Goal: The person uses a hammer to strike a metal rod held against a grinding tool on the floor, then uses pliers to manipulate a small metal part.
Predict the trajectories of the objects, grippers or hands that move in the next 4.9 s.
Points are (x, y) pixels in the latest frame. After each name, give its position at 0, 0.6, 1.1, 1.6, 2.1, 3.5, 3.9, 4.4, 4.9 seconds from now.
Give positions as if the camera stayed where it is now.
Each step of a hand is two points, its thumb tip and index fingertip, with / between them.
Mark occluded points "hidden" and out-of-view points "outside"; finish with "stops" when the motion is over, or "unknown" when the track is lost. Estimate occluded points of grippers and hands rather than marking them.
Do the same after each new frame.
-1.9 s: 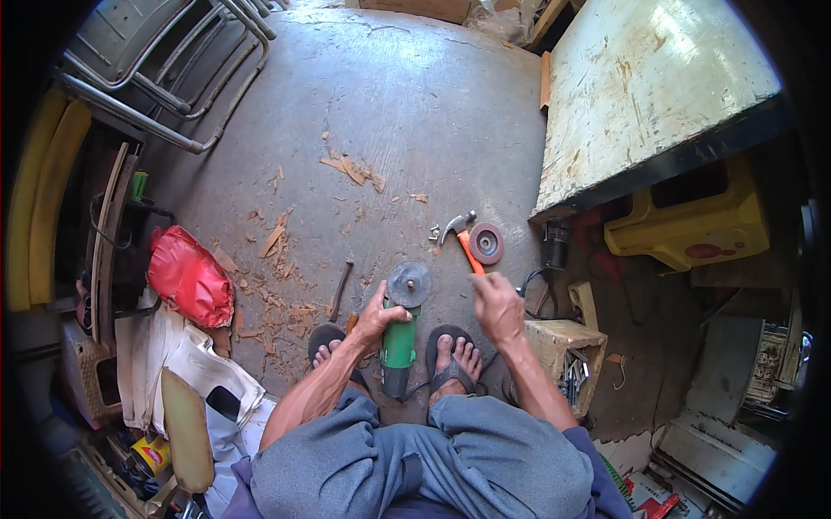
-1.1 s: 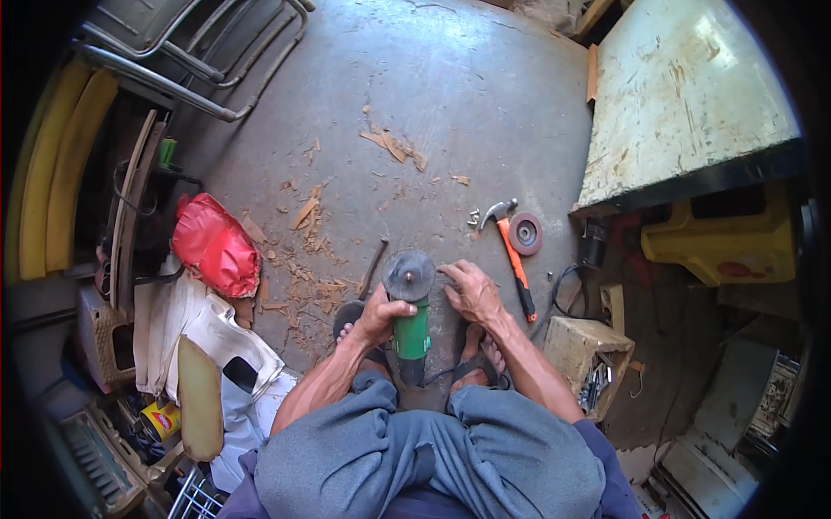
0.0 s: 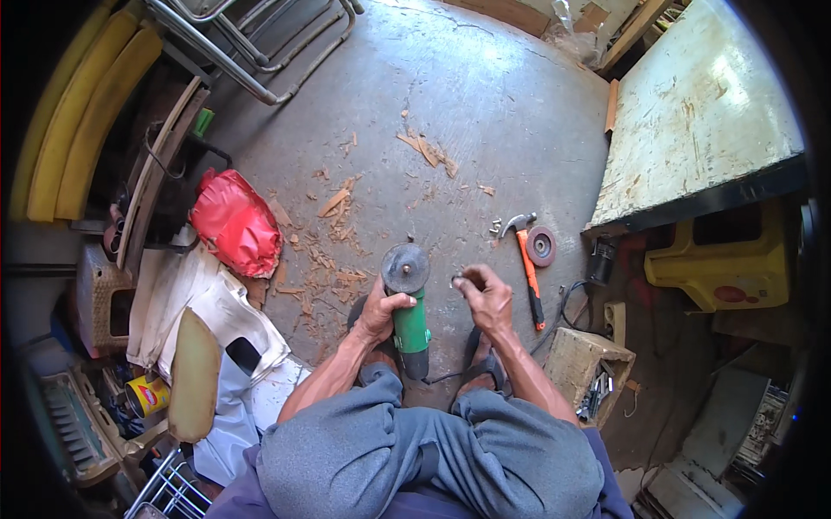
green angle grinder: (409, 309) (447, 319) (448, 320) (451, 318) (448, 317) (448, 320) (456, 316) (468, 313) (484, 231)
grinder lock nut: (457, 280) (466, 276) (470, 277) (474, 277) (471, 275) (473, 281) (477, 255) (482, 218) (487, 177)
left hand: (410, 303)/(412, 268) (457, 308)/(455, 274) (462, 310)/(444, 272) (465, 309)/(454, 272) (460, 307)/(454, 274) (462, 310)/(454, 282) (466, 310)/(453, 279) (488, 304)/(473, 267) (493, 213)/(481, 186)
right hand: (462, 282)/(462, 277) (471, 291)/(472, 282) (482, 292)/(474, 271) (480, 277)/(496, 283) (495, 286)/(488, 270) (489, 296)/(484, 281) (468, 250)/(470, 231) (481, 260)/(481, 242) (460, 274)/(495, 218)

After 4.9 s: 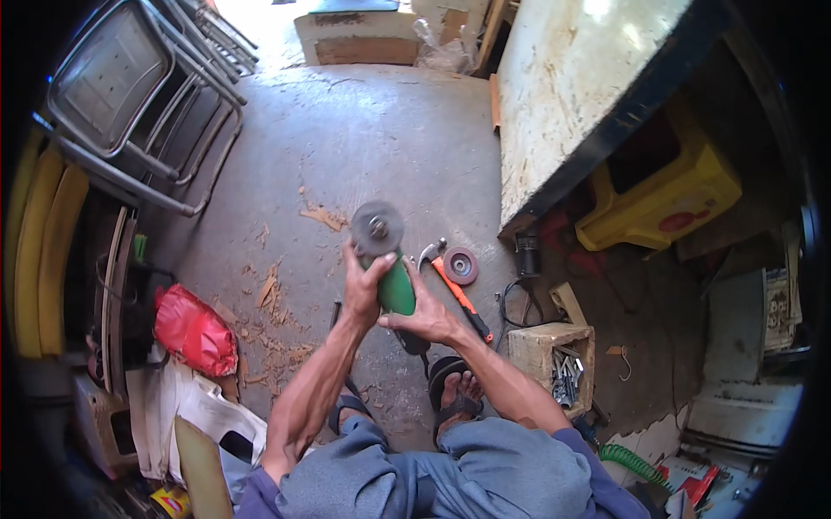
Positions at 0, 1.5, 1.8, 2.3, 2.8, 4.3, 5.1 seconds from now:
green angle grinder: (392, 276) (477, 225) (463, 260) (419, 310) (422, 282) hidden (421, 293)
grinder lock nut: (378, 227) (477, 196) (465, 219) (442, 262) (425, 242) hidden (401, 253)
left hand: (392, 259)/(378, 236) (408, 273)/(406, 267) (372, 299)/(368, 302) (357, 341)/(353, 338) (339, 332)/(335, 328) (184, 450)/(186, 444) (260, 504)/(284, 510)
right hand: (382, 322)/(403, 260) (477, 251)/(496, 229) (468, 274)/(462, 269) (435, 318)/(436, 306) (437, 295)/(448, 266) (283, 315)/(281, 295) (529, 501)/(544, 462)

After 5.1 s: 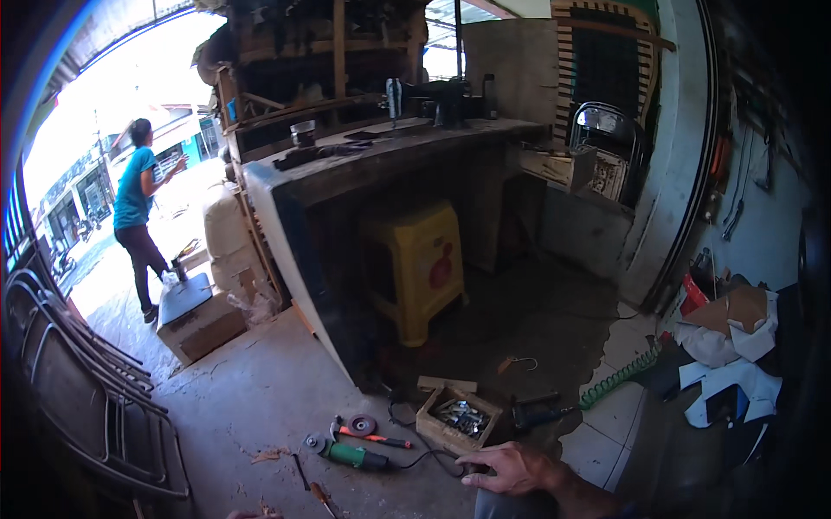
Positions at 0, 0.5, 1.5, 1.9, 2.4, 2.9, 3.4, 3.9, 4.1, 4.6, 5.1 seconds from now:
small metal bolt: hidden hidden hidden hidden hidden (357, 206) (240, 452) (263, 486) (267, 497) (267, 503) outside
red-handled pliers: hidden hidden hidden (542, 177) (560, 147) (500, 217) (298, 474) (303, 494) (309, 502) (309, 505) (321, 516)
left hand: outside/(278, 516) (455, 135)/(451, 131) (447, 151)/(441, 152) (447, 152)/(440, 154) (457, 152)/(447, 148) (352, 204)/(354, 212) (234, 454)/(235, 451) (258, 490)/(259, 486) (265, 500)/(261, 493) (262, 507)/(266, 503) (254, 517)/outside
right hand: (464, 479)/(460, 458) (540, 359)/(532, 361) (552, 177)/(551, 175) (548, 172)/(547, 177) (568, 148)/(575, 152) (507, 224)/(503, 222) (315, 487)/(312, 483) (320, 504)/(320, 500) (326, 513)/(325, 506) (329, 517)/(327, 513) outside/(328, 517)

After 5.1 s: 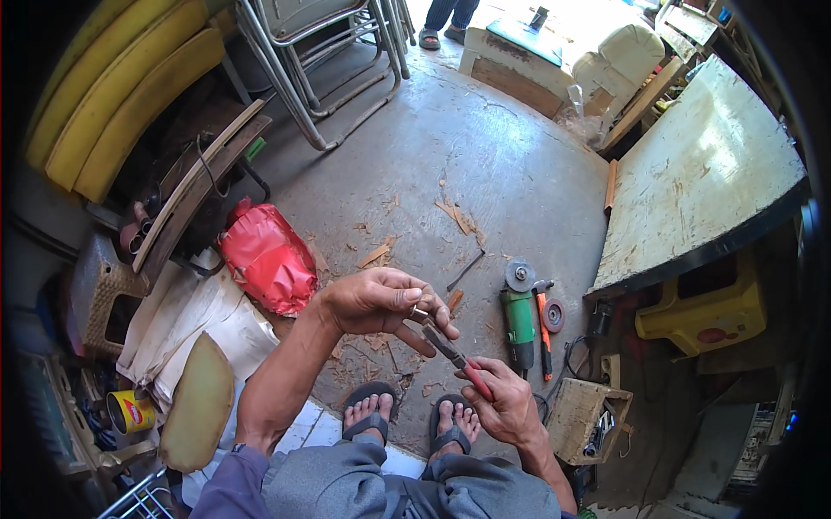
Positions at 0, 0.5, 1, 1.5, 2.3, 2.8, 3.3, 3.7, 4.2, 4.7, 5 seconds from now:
green angle grinder: (519, 314) (519, 314) (519, 314) (519, 314) (519, 314) (519, 314) (516, 315) (505, 344) (500, 333) (526, 336) (498, 357)
grinder lock nut: (519, 274) (519, 274) (519, 274) (519, 274) (519, 274) (519, 274) (521, 272) (527, 307) (517, 283) (537, 287) (486, 313)
small metal bolt: (421, 313) (417, 329) (424, 315) (431, 305) (436, 306) (446, 316) (452, 322) (459, 321) (467, 319) (476, 317) (460, 304)
red-handled pliers: (458, 361) (455, 364) (456, 359) (460, 353) (461, 356) (439, 319) (420, 337) (448, 344) (468, 376) (441, 329) (428, 304)
left hand: (418, 290)/(427, 313) (425, 310)/(435, 327) (417, 320)/(425, 306) (423, 309)/(424, 302) (426, 308)/(426, 299) (448, 349)/(438, 337) (390, 352)/(395, 335) (449, 375)/(439, 360) (463, 404)/(451, 374) (417, 347)/(421, 329) (398, 311)/(405, 295)
right hand: (466, 393)/(464, 371) (465, 395)/(464, 377) (461, 393)/(463, 374) (460, 388)/(459, 372) (456, 387)/(459, 383) (427, 380)/(448, 346) (508, 319)/(520, 305) (513, 345)/(507, 334) (502, 330)/(486, 330) (520, 337)/(513, 335) (492, 362)/(490, 355)

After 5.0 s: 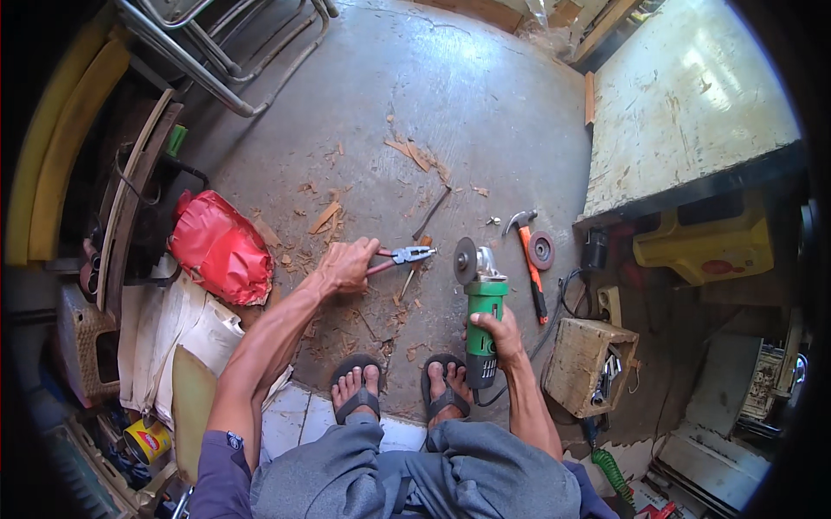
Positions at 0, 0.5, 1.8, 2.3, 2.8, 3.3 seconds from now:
green angle grinder: (483, 309) (464, 305) (467, 305) (487, 313) (485, 320) (477, 311)
grinder lock nut: (461, 261) (434, 264) (445, 262) (473, 266) (462, 275) hidden
small metal bolt: (434, 250) (431, 249) (432, 250) (443, 266) stops
red-handled pliers: (397, 257) (396, 254) (395, 255) (412, 270) (412, 273) (427, 270)
left hand: (366, 271)/(371, 251) (371, 259)/(373, 244) (370, 261)/(371, 247) (385, 266)/(386, 257) (385, 278)/(385, 267) (415, 265)/(407, 261)
right hand: (476, 316)/(474, 306) (458, 315)/(461, 300) (463, 317)/(462, 308) (480, 322)/(478, 315) (475, 328)/(475, 317) (470, 318)/(473, 305)

